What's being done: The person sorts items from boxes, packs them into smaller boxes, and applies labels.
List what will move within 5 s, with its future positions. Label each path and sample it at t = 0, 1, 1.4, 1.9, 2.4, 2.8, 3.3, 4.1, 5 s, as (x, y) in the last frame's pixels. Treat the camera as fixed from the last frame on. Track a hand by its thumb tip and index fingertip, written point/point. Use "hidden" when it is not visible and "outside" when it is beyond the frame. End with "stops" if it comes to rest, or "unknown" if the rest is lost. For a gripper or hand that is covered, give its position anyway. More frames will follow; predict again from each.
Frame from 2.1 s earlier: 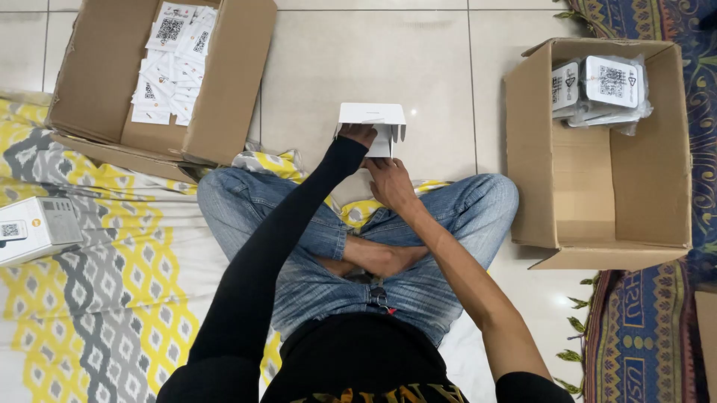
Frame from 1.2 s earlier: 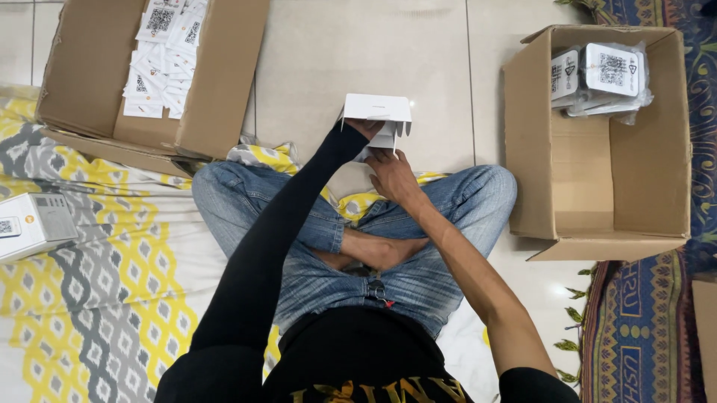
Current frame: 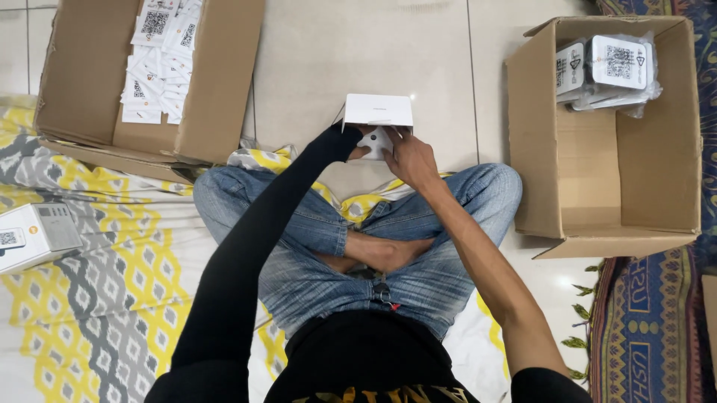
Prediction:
small white product box: (378, 125) (369, 104) (372, 133) (362, 126) (362, 126) (362, 126) (362, 126) (362, 126) (364, 109)
plastic-wrapped QR device: (620, 64) (620, 64) (620, 64) (596, 41) (582, 90) (461, 170) (353, 261) (368, 146) (366, 139)
left hand: (365, 152)/(373, 125) (362, 127)/(362, 76) (363, 163)/(361, 113) (544, 69)/(554, 20) (574, 104)/(597, 62) (455, 162)/(456, 137) (342, 265)/(328, 233) (340, 171)/(348, 128) (346, 160)/(344, 136)
right hand: (385, 154)/(388, 125) (384, 133)/(379, 85) (386, 158)/(383, 113) (619, 70)/(638, 59) (619, 84)/(613, 76) (490, 177)/(527, 144) (369, 256)/(366, 236) (388, 172)/(386, 128) (384, 160)/(380, 134)

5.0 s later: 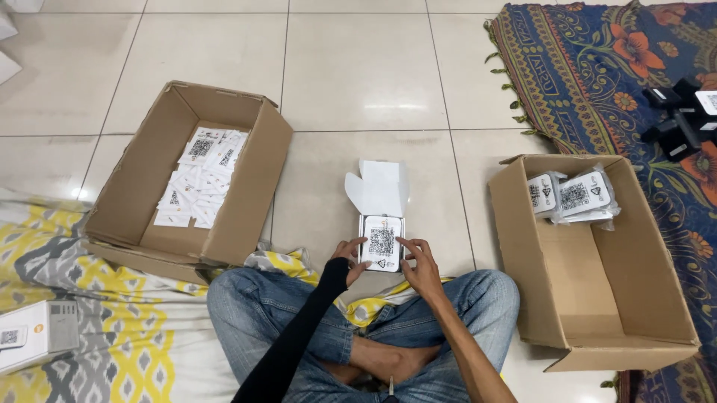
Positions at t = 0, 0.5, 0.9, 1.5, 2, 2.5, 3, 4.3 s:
small white product box: (381, 218) (381, 236) (381, 236) (381, 236) (381, 236) (381, 236) (381, 236) (372, 245)
plastic-wrapped QR device: (381, 243) (387, 263) (391, 262) (391, 262) (391, 262) (391, 262) (391, 262) hidden
cardboard carton of QR cards: (190, 179) (190, 179) (190, 179) (190, 179) (206, 158) (201, 152) (210, 164) (222, 182)
QR code card: hidden hidden hidden hidden hidden (184, 184) (191, 201) (377, 265)
left hand: (366, 263)/(364, 241) (345, 269)/(343, 239) (195, 212)/(194, 201) (215, 207)/(179, 187) (210, 206)/(179, 192) (211, 200)/(175, 172) (203, 221)/(200, 214) (344, 231)/(334, 224)
right hand: (402, 264)/(397, 240) (383, 271)/(384, 259) (214, 264)/(198, 239) (231, 241)/(228, 233) (217, 241)/(217, 226) (209, 232)/(187, 223) (246, 254)/(245, 240) (398, 229)/(403, 220)

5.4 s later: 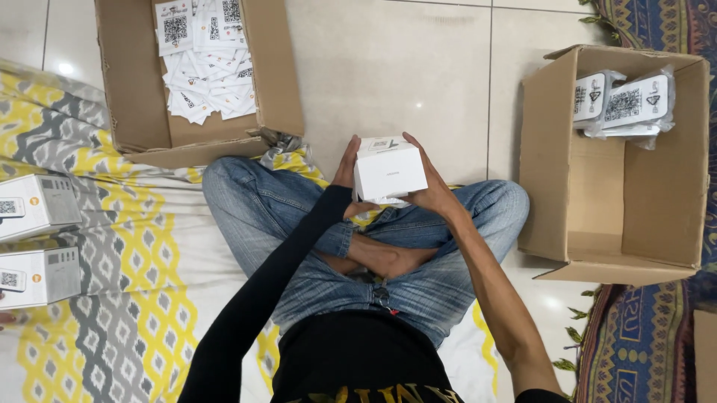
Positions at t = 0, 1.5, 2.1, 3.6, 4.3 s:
small white product box: (389, 171) (380, 165) (382, 157) (380, 164) (377, 160)
left hand: (381, 209)/(359, 142) (349, 182)/(366, 160) (360, 188)/(351, 163) (360, 196)/(359, 145) (371, 197)/(360, 141)
right hand: (398, 195)/(405, 135) (429, 195)/(402, 164) (394, 198)/(407, 177) (403, 219)/(396, 160) (383, 194)/(391, 146)

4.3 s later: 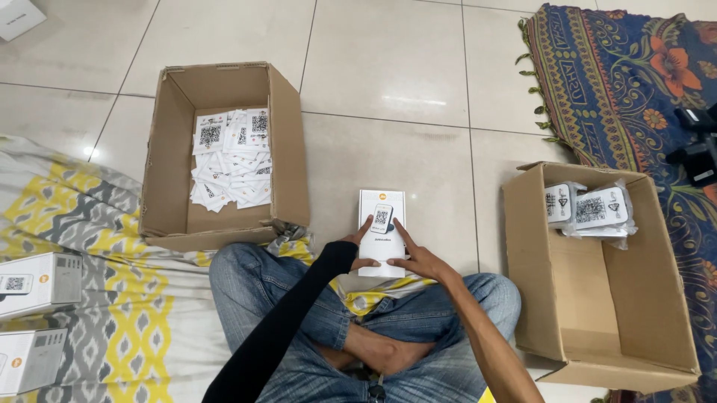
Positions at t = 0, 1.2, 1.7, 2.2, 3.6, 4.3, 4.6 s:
small white product box: (382, 232) (397, 55) hidden hidden hidden hidden hidden
small white product box: (29, 360) (29, 360) (29, 360) (29, 335) (393, 239) (394, 225) (397, 235)
left hand: (376, 265)/(368, 214) (368, 219)/(378, 186) (249, 267)/(240, 240) outside (384, 254)/(371, 247) (390, 258)/(403, 246) (403, 242)/(402, 235)
right hand: (388, 262)/(395, 219) (370, 246)/(376, 210) (287, 247)/(280, 232) (170, 357)/(159, 350) (415, 252)/(418, 243) (404, 305)/(404, 286) (403, 281)/(404, 256)

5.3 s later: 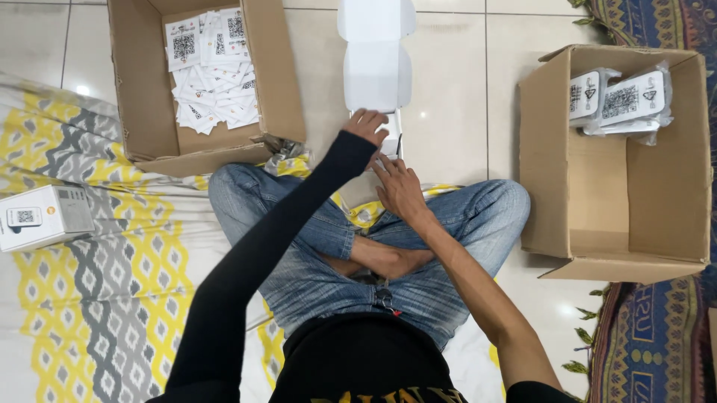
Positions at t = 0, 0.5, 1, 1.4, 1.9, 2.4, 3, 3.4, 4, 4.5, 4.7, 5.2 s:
small white product box: (376, 118) (370, 125) (370, 129) (366, 133) (368, 129) (364, 128) (358, 150) (363, 147) (360, 139) stops
plastic-wrapped QR device: (584, 95) (584, 95) (584, 95) (584, 95) (584, 95) (584, 95) (584, 95) (584, 95) (556, 102) (455, 170) (377, 181) (358, 168)
left hand: (377, 143)/(383, 131) (369, 171)/(372, 148) (372, 153)/(377, 137) (368, 164)/(380, 139) (367, 157)/(378, 141) (361, 170)/(367, 150) (350, 176)/(353, 132) (370, 163)/(379, 116) (526, 160)/(549, 124) (444, 217)/(428, 161) (361, 216)/(348, 182) (344, 202)/(342, 169)
right hand: (380, 190)/(374, 161) (383, 194)/(377, 171) (388, 196)/(382, 172) (378, 198)/(374, 178) (376, 193)/(373, 169) (365, 181)/(369, 167) (374, 174)/(362, 131) (444, 146)/(447, 121) (556, 110)/(585, 85) (463, 186)/(473, 174) (389, 208)/(396, 191) (367, 192)/(365, 164)

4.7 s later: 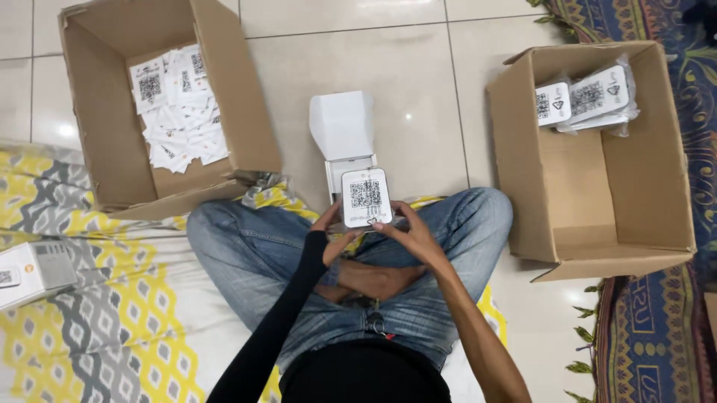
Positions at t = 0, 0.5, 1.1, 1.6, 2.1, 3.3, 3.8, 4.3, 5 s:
small white product box: (347, 160) (347, 160) (347, 160) (347, 160) (347, 160) (351, 157) (350, 163) (351, 168) (351, 189)
plastic-wrapped QR device: (366, 198) (347, 187) (353, 174) (353, 174) (353, 174) hidden hidden hidden hidden
QR code card: hidden hidden hidden (196, 77) (161, 113) (353, 186) (353, 186) hidden hidden
left hand: (354, 234)/(338, 202) (336, 222)/(331, 190) (189, 129)/(181, 115) (207, 111)/(203, 81) (168, 138)/(162, 136) (325, 123)/(322, 122) (339, 178)/(324, 135) (342, 196)/(325, 145) (333, 212)/(333, 169)
right hand: (379, 225)/(385, 207) (356, 211)/(352, 185) (194, 157)/(193, 148) (210, 163)/(211, 154) (176, 134)/(174, 127) (367, 122)/(383, 112) (370, 168)/(360, 133) (360, 193)/(364, 137) (376, 212)/(366, 167)

